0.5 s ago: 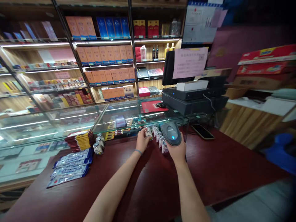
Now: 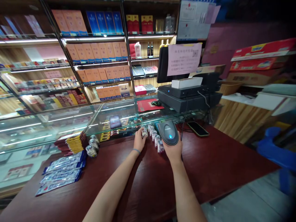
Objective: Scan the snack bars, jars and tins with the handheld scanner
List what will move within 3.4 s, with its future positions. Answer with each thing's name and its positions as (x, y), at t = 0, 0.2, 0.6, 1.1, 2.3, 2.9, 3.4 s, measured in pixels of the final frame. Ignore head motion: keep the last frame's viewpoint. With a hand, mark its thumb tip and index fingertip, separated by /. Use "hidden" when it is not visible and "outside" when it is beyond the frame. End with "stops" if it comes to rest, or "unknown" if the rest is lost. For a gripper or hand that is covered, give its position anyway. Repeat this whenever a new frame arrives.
gray handheld barcode scanner: (168, 133) (167, 133) (156, 137) (126, 157) (119, 170) (120, 168) (122, 164)
small white-labelled jar: (91, 151) (91, 151) (91, 151) (81, 153) (103, 151) (100, 153) (98, 152)
left hand: (145, 137)/(144, 129) (146, 137)/(142, 128) (124, 141)/(121, 134) (84, 152)/(79, 148) (95, 153)/(96, 145) (94, 155)/(92, 145) (96, 155)/(93, 144)
right hand: (162, 138)/(170, 131) (161, 138)/(169, 132) (151, 143)/(157, 135) (129, 158)/(127, 155) (127, 170)/(120, 160) (128, 169)/(122, 161) (129, 165)/(124, 158)

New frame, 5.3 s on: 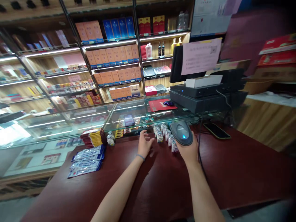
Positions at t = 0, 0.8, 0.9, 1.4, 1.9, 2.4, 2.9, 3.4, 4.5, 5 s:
gray handheld barcode scanner: (181, 133) (142, 150) (141, 150) (141, 151) (144, 151) (139, 161) (141, 154) (160, 138) (182, 130) (172, 133)
small white-labelled jar: (111, 141) (111, 141) (110, 140) (111, 140) (120, 146) (121, 146) (117, 147) (135, 144) (161, 140) (162, 142)
left hand: (153, 139)/(147, 131) (110, 143)/(104, 140) (111, 143)/(104, 139) (115, 143)/(110, 137) (116, 146)/(113, 139) (117, 147)/(116, 139) (115, 148)/(112, 139) (136, 147)/(133, 138) (163, 145)/(162, 136) (139, 139)/(132, 133)
right hand: (176, 138)/(183, 131) (145, 152)/(144, 146) (145, 152)/(143, 147) (145, 153)/(143, 148) (147, 155)/(145, 144) (147, 165)/(141, 157) (147, 158)/(143, 151) (160, 143)/(163, 135) (179, 136)/(184, 131) (168, 138)/(173, 131)

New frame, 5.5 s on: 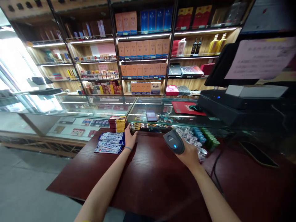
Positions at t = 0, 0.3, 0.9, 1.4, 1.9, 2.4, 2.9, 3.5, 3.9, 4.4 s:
gray handheld barcode scanner: (174, 142) (165, 142) (166, 147) (157, 153) (162, 149) (196, 135) (235, 134) (232, 134) (202, 133) (160, 141)
small white-labelled jar: (132, 128) (133, 128) (138, 131) (141, 137) (140, 136) (159, 140) (189, 151) (190, 153) stops
left hand: (137, 132)/(130, 123) (137, 131)/(131, 122) (138, 130)/(135, 125) (139, 135)/(137, 128) (138, 134)/(136, 128) (159, 139)/(155, 132) (192, 154)/(187, 146) (192, 157)/(184, 144) (155, 138)/(151, 132) (120, 128)/(118, 122)
right hand: (177, 146)/(176, 140) (170, 144)/(167, 139) (170, 149)/(168, 143) (164, 158)/(160, 148) (168, 153)/(166, 145) (194, 140)/(198, 133) (223, 137)/(233, 134) (218, 138)/(231, 133) (194, 138)/(201, 132) (163, 145)/(163, 138)

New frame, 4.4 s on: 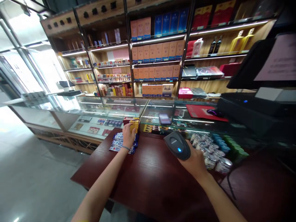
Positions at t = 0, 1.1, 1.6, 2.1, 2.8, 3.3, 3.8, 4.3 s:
gray handheld barcode scanner: (177, 146) (169, 151) (170, 149) (190, 145) (229, 139) (208, 141) (177, 146) (179, 146)
red and yellow snack bar: (131, 121) (147, 133) (148, 134) (174, 143) (186, 139) stops
red and yellow snack bar: hidden (132, 120) (132, 120) (132, 120) (132, 120) (132, 120) (132, 120) (140, 121)
left hand: (134, 129)/(133, 123) (147, 136)/(144, 135) (148, 136)/(145, 133) (170, 147)/(172, 146) (183, 144)/(187, 143) (163, 132)/(167, 128) (135, 126)/(138, 120) (139, 127)/(139, 122)
right hand: (180, 150)/(180, 143) (173, 157)/(173, 145) (174, 156)/(174, 147) unknown

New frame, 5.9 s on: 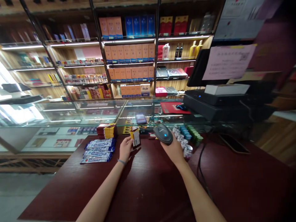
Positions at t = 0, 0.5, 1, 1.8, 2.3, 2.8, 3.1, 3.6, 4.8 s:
gray handheld barcode scanner: (163, 134) (187, 128) (192, 128) (164, 134) (146, 143) (151, 142) (147, 144) (142, 150) (189, 128)
red and yellow snack bar: (135, 138) (157, 134) (159, 133) (153, 135) (153, 135) (153, 135) (153, 135) (153, 135) hidden
red and yellow snack bar: (106, 126) (106, 126) (106, 126) (106, 126) (106, 126) (117, 128) (124, 137) (125, 137) (156, 133)
left hand: (134, 139)/(133, 137) (157, 141)/(157, 137) (159, 139)/(161, 136) (120, 130)/(123, 125) (109, 133)/(113, 126) (112, 131)/(109, 128) (122, 140)/(120, 140) (122, 140)/(120, 139) (157, 138)/(157, 138)
right hand: (162, 140)/(166, 133) (181, 132)/(185, 130) (184, 132)/(188, 129) (160, 141)/(164, 133) (147, 149)/(148, 146) (150, 148)/(153, 140) (148, 152)/(150, 144) (145, 156)/(146, 149) (182, 132)/(185, 130)

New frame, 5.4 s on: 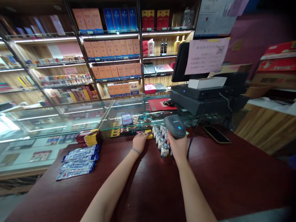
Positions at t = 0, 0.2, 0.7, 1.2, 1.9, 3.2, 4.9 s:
gray handheld barcode scanner: (176, 126) (173, 128) (142, 141) (126, 152) (132, 149) (142, 137) (159, 130)
red and yellow snack bar: (87, 133) (87, 133) (87, 133) (87, 133) (110, 141) (116, 141) (143, 132)
left hand: (148, 138)/(150, 136) (144, 138)/(146, 136) (107, 140)/(110, 136) (92, 140)/(95, 132) (106, 143)/(106, 141) (115, 144)/(113, 141) (132, 136)/(134, 132)
right hand: (168, 130)/(172, 127) (165, 132)/(170, 128) (138, 147)/(143, 139) (126, 159)/(127, 151) (132, 155)/(134, 145) (142, 144)/(145, 135) (154, 136)/(157, 134)

